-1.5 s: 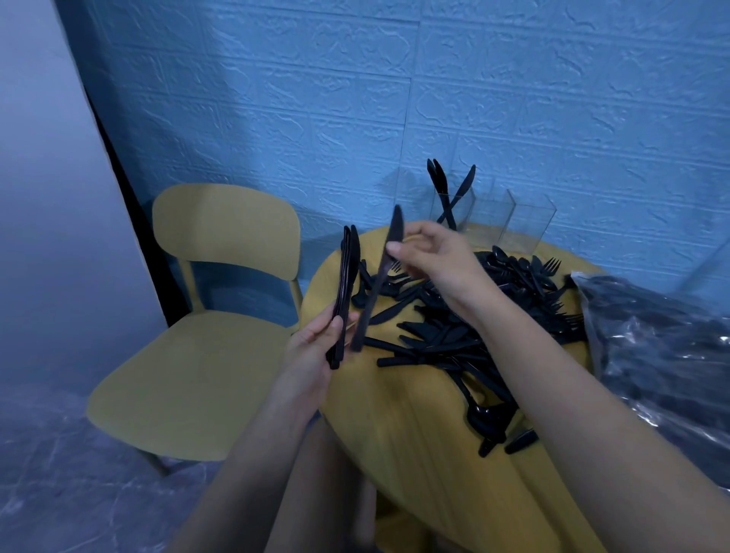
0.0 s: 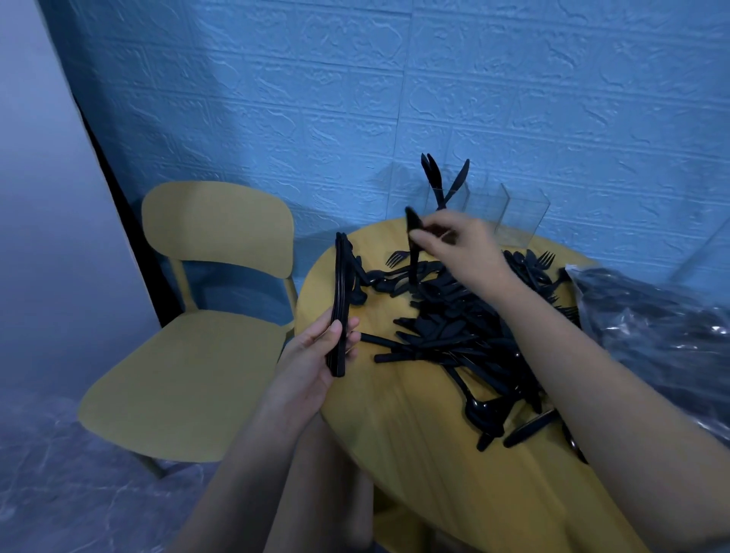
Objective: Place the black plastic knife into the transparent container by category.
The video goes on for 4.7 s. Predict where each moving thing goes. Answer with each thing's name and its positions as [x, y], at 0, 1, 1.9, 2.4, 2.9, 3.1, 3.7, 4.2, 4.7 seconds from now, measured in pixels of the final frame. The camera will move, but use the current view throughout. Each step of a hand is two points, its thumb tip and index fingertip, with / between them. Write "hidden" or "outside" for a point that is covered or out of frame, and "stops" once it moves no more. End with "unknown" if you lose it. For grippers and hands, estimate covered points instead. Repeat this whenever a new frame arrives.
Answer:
bundle of black plastic knives: [341, 303] [377, 312] [366, 302] [371, 297] [392, 289] [406, 289] [391, 292] [373, 291] [406, 279]
black plastic knife: hidden [416, 323] [448, 249] [477, 240] [440, 254] [414, 298] hidden hidden hidden
black plastic knife: hidden hidden hidden hidden hidden hidden [449, 269] [451, 258] [426, 259]
left hand: [343, 326]/[350, 305] [375, 329]/[385, 315] [366, 324]/[372, 306] [372, 318]/[376, 302] [390, 309]/[396, 290] [404, 310]/[415, 293] [391, 310]/[399, 293] [373, 308]/[380, 289] [407, 293]/[417, 275]
right hand: [413, 232]/[408, 229] [406, 329]/[412, 314] [439, 224]/[443, 224] [486, 206]/[488, 210] [461, 209]/[465, 207] [423, 250]/[429, 249] [443, 252]/[458, 262] [441, 249]/[448, 249] [423, 252]/[428, 256]

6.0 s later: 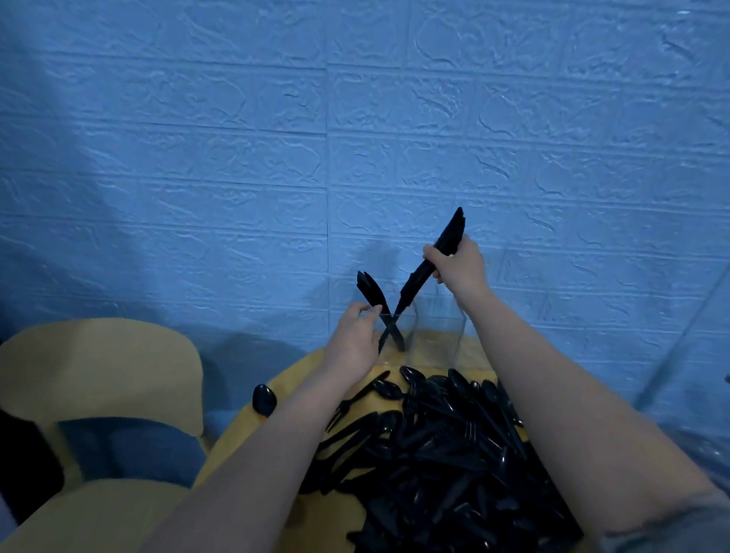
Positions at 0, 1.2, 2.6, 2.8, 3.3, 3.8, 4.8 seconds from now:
bundle of black plastic knives: [428, 266] [392, 316] stops
left hand: [374, 327]/[377, 300] outside outside outside outside/[302, 550] outside/[335, 528] outside/[318, 514]
right hand: [426, 249]/[434, 252] [408, 505]/[399, 489] outside outside outside outside/[439, 543] outside

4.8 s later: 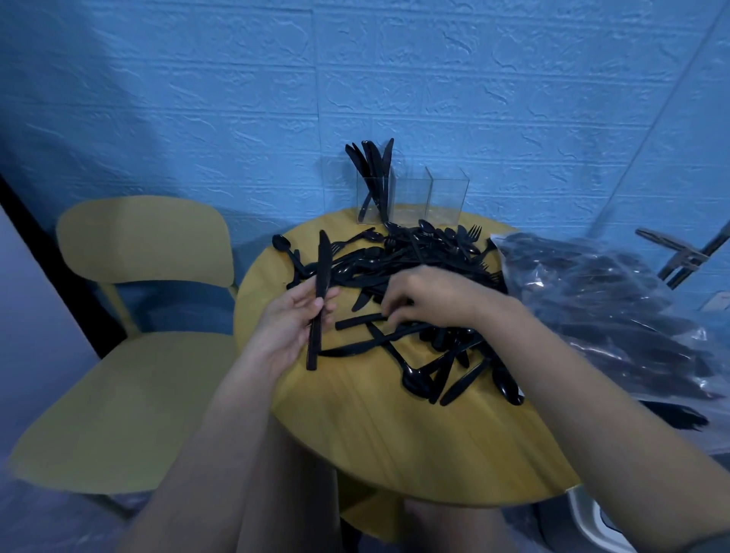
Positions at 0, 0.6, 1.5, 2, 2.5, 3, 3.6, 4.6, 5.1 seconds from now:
bundle of black plastic knives: [318, 300] [320, 295] [335, 295] [320, 289] [317, 290] [323, 292] [326, 297] stops
black plastic knife: hidden hidden hidden hidden [416, 232] [401, 272] [377, 275] hidden hidden
black plastic fork: [376, 318] [376, 318] [376, 319] [375, 312] [401, 283] [407, 315] [369, 330] stops
left hand: [324, 304]/[329, 277] [322, 295]/[325, 271] [338, 295]/[344, 267] [322, 289]/[322, 262] [318, 290]/[317, 263] [325, 293]/[326, 267] [329, 295]/[330, 268] stops
right hand: [385, 321]/[380, 313] [386, 259]/[384, 254] [379, 319]/[375, 309] [372, 316]/[366, 300] [409, 227]/[403, 238] [391, 260]/[394, 262] [365, 267]/[352, 246] [400, 306]/[403, 294] [395, 285]/[394, 281]

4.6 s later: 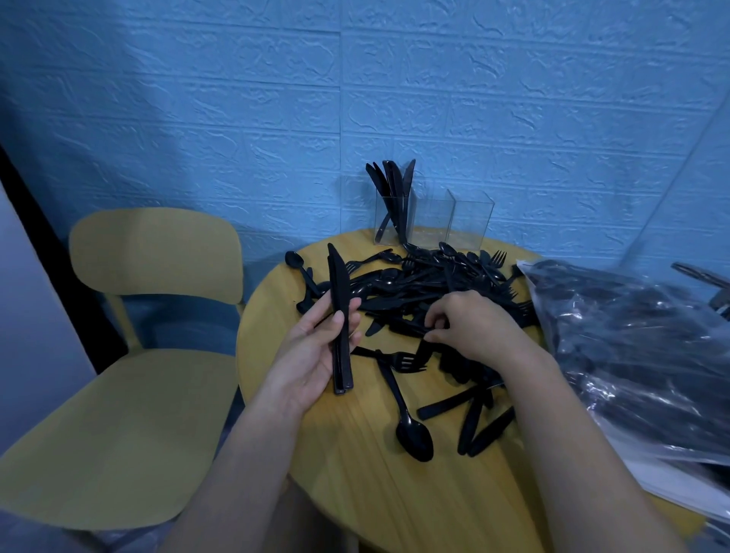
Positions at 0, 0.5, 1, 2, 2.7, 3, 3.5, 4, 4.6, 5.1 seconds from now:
bundle of black plastic knives: [341, 318] [341, 318] [338, 318] [324, 318] [327, 318] [333, 317] [331, 317] [330, 321] stops
black plastic knife: hidden hidden [401, 302] [335, 343] hidden hidden hidden hidden hidden hidden
black plastic knife: hidden hidden hidden hidden [411, 299] [367, 306] [342, 323] [341, 331] hidden hidden
left hand: [346, 318]/[348, 287] [345, 318]/[346, 287] [343, 318]/[345, 287] [329, 308]/[329, 286] [331, 312]/[333, 287] [338, 311]/[343, 287] [336, 309]/[341, 283] [333, 308]/[338, 284] [326, 309]/[329, 287] [328, 309]/[330, 286]
right hand: [420, 332]/[423, 319] [416, 309]/[415, 304] [416, 305]/[421, 307] [333, 339]/[324, 319] [414, 305]/[415, 301] [352, 304]/[365, 294] [337, 309]/[342, 309] [333, 316]/[342, 316] [381, 324]/[364, 309] [374, 328]/[366, 326]

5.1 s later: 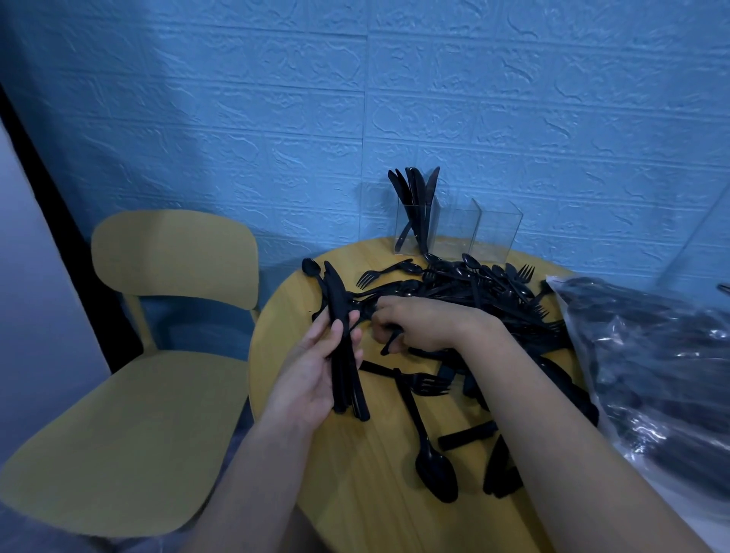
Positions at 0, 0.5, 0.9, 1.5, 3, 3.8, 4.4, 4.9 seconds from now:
bundle of black plastic knives: [342, 339] [340, 337] [338, 335] [354, 340] [346, 337] [428, 208] [453, 135] [417, 199]
black plastic knife: [396, 335] [390, 324] [407, 275] [366, 336] hidden hidden hidden hidden
left hand: [345, 322]/[348, 299] [343, 321]/[347, 298] [342, 320]/[345, 297] [359, 323]/[362, 295] [350, 319]/[355, 295] [431, 224]/[430, 199] [403, 198]/[408, 192] [394, 219]/[404, 207]
right hand: [392, 344]/[384, 342] [377, 339]/[376, 337] [409, 219]/[417, 221] [345, 275]/[364, 273] [349, 306]/[354, 307] [417, 198]/[419, 201] [467, 117]/[473, 120] [421, 193]/[439, 174]

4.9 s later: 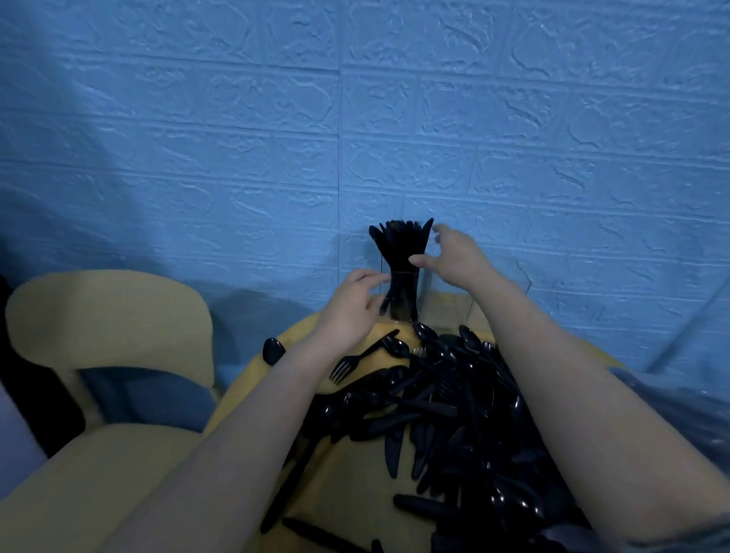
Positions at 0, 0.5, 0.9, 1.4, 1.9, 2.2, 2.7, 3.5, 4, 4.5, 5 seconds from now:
bundle of black plastic knives: [388, 422] [391, 417] [391, 404] [403, 357] [327, 355] [314, 352] [353, 355] [350, 365] [342, 361] [351, 358] [395, 393]
black plastic knife: hidden hidden hidden hidden [400, 425] [396, 419] [407, 363] hidden hidden hidden hidden
black plastic knife: hidden hidden hidden hidden hidden hidden hidden hidden [393, 406] [430, 356] [401, 398]
left hand: [377, 295]/[389, 276] [384, 425]/[383, 396] [388, 417]/[397, 394] [398, 385]/[392, 340] [343, 368]/[347, 350] [326, 359]/[333, 347] [360, 365]/[375, 353] [357, 373]/[370, 353] [349, 368]/[362, 349] [358, 372]/[370, 347] [403, 409]/[421, 378]
right hand: [408, 258]/[430, 230] [415, 417]/[402, 403] [404, 414]/[397, 400] [396, 361]/[403, 369] [406, 422]/[388, 408] [397, 413]/[381, 406] [404, 341]/[410, 338] [408, 411]/[379, 395] [383, 420]/[379, 392] [445, 315]/[451, 322] [399, 333]/[405, 339]

